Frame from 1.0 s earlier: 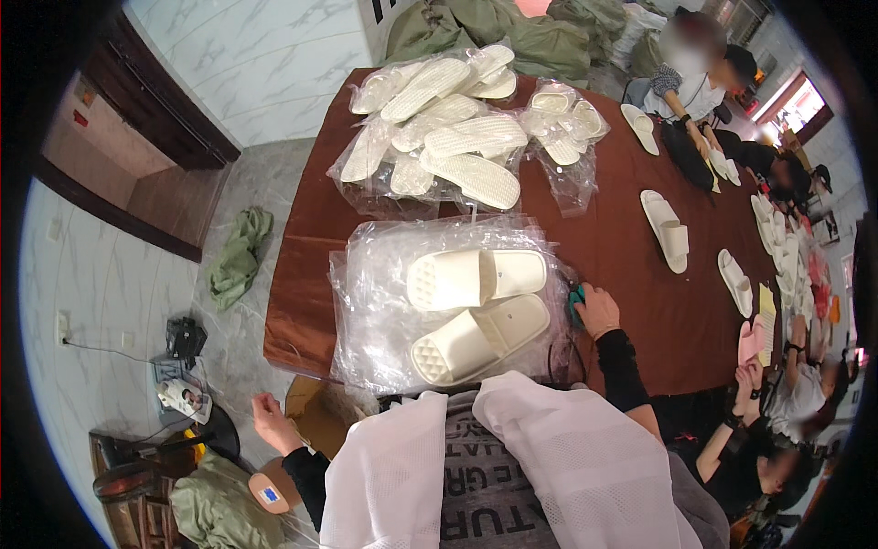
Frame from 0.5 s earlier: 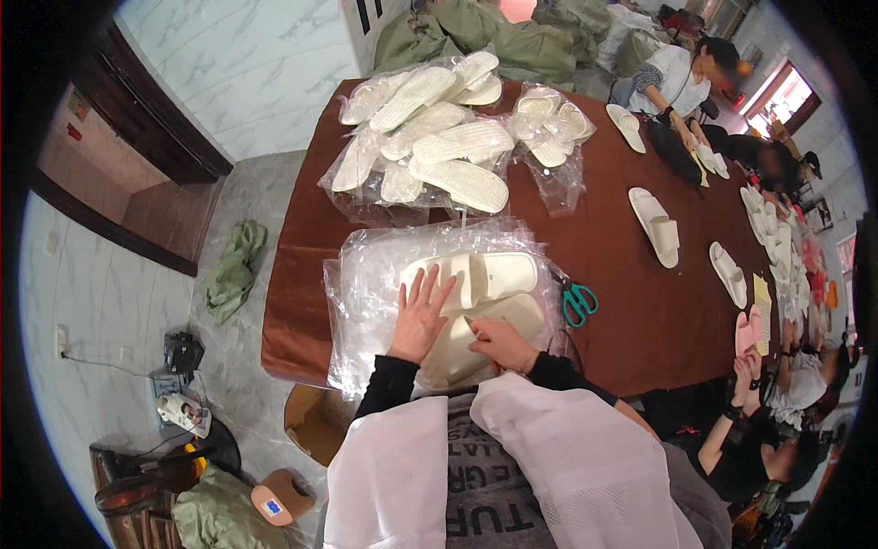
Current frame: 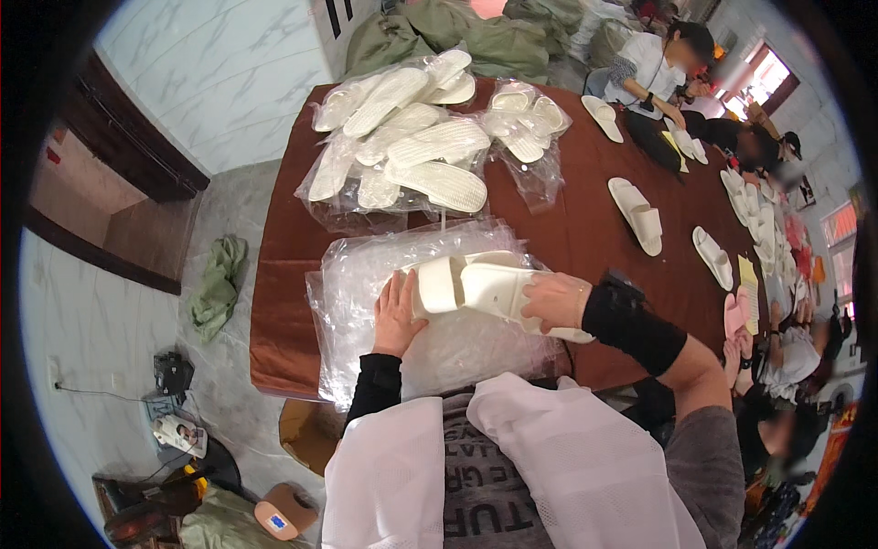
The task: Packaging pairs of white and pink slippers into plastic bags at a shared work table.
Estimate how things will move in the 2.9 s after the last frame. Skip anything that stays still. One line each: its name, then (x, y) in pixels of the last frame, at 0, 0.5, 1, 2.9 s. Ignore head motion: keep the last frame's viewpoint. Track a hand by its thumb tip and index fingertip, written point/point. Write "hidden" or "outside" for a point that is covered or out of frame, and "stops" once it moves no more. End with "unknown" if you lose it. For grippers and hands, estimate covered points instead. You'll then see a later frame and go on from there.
white slipper: (460, 279) (444, 291) (512, 231) (688, 264)
white slipper: (519, 298) (477, 289) (534, 273) (715, 258)
pair of white slippers in clear plastic bag: (439, 165) (439, 165) (439, 165) (398, 248)
left hand: (422, 325)/(412, 273) (423, 326)/(411, 278) (399, 321)/(375, 290) (405, 322)/(385, 298)
right hand: (541, 325)/(535, 314) (468, 316)/(462, 316) (554, 287)/(551, 277) (455, 383)/(438, 378)

